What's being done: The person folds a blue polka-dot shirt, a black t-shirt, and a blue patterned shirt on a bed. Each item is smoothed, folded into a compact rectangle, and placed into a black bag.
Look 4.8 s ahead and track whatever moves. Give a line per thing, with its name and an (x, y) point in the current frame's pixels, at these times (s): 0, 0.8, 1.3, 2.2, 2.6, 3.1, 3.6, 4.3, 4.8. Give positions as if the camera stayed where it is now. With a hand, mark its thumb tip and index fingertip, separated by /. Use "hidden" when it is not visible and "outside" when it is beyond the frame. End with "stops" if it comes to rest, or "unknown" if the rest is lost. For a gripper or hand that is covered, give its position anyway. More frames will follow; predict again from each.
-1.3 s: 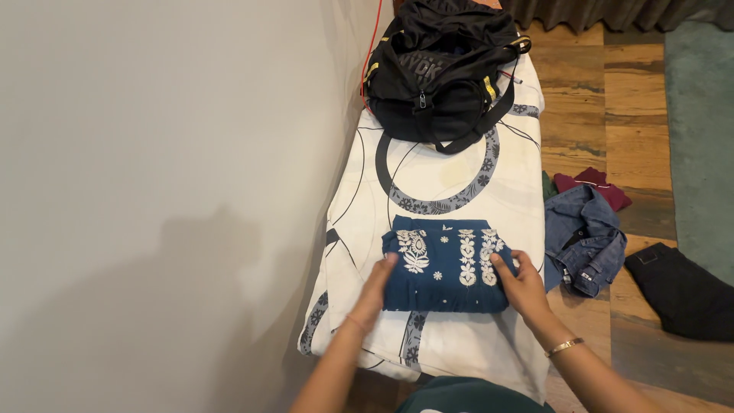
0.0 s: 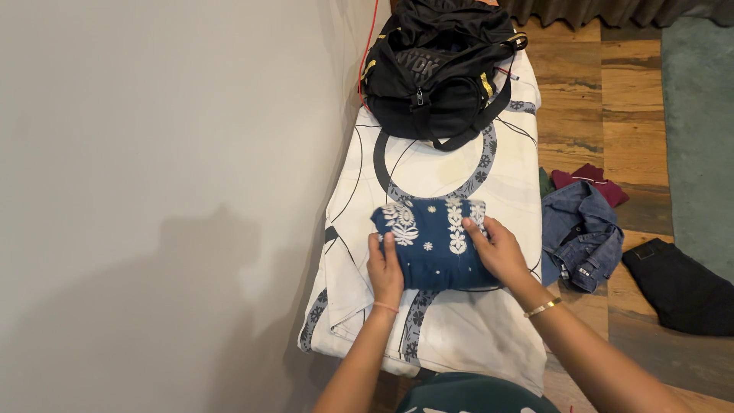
blue shirt with white floral embroidery: (436, 244) (439, 247) (442, 261) (445, 276) (483, 253) (573, 197) (610, 123) (547, 62) (456, 65)
black duffel bag with yellow accents: (439, 69) (439, 69) (439, 69) (439, 69) (439, 69) (439, 69) (439, 69) (448, 51) (451, 50)
left hand: (390, 235)/(391, 239) (384, 281)/(386, 290) (397, 275)/(378, 255) (408, 254)/(402, 255) (433, 215)/(447, 216) (525, 144)/(523, 153) (501, 103)/(484, 110) (404, 78)/(395, 61) (393, 68)/(389, 25)
right hand: (467, 222)/(472, 230) (487, 271)/(489, 267) (483, 251)/(505, 219) (461, 242)/(468, 250) (511, 225)/(493, 231) (608, 160)/(577, 170) (661, 89)/(629, 99) (599, 20)/(576, 42) (497, 40)/(483, 55)

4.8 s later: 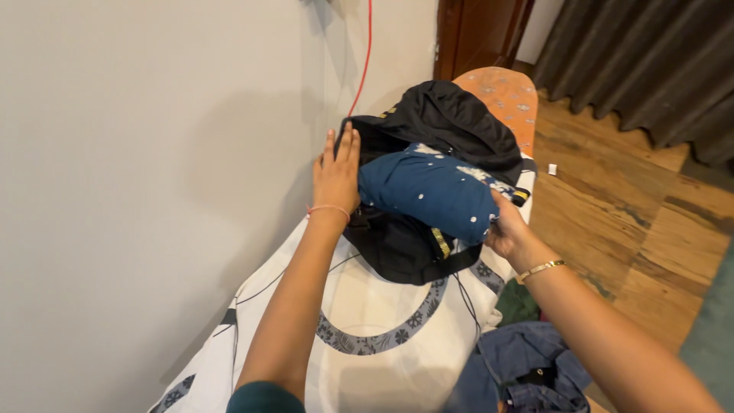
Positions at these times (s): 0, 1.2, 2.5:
blue shirt with white floral embroidery: (434, 190) (406, 160) (424, 185)
black duffel bag with yellow accents: (434, 172) (425, 176) (421, 188)
left hand: (345, 180)/(353, 133) (391, 207)/(384, 175) (400, 210)/(385, 194)
right hand: (488, 185)/(468, 191) (416, 187)/(421, 191) (413, 257)/(411, 248)

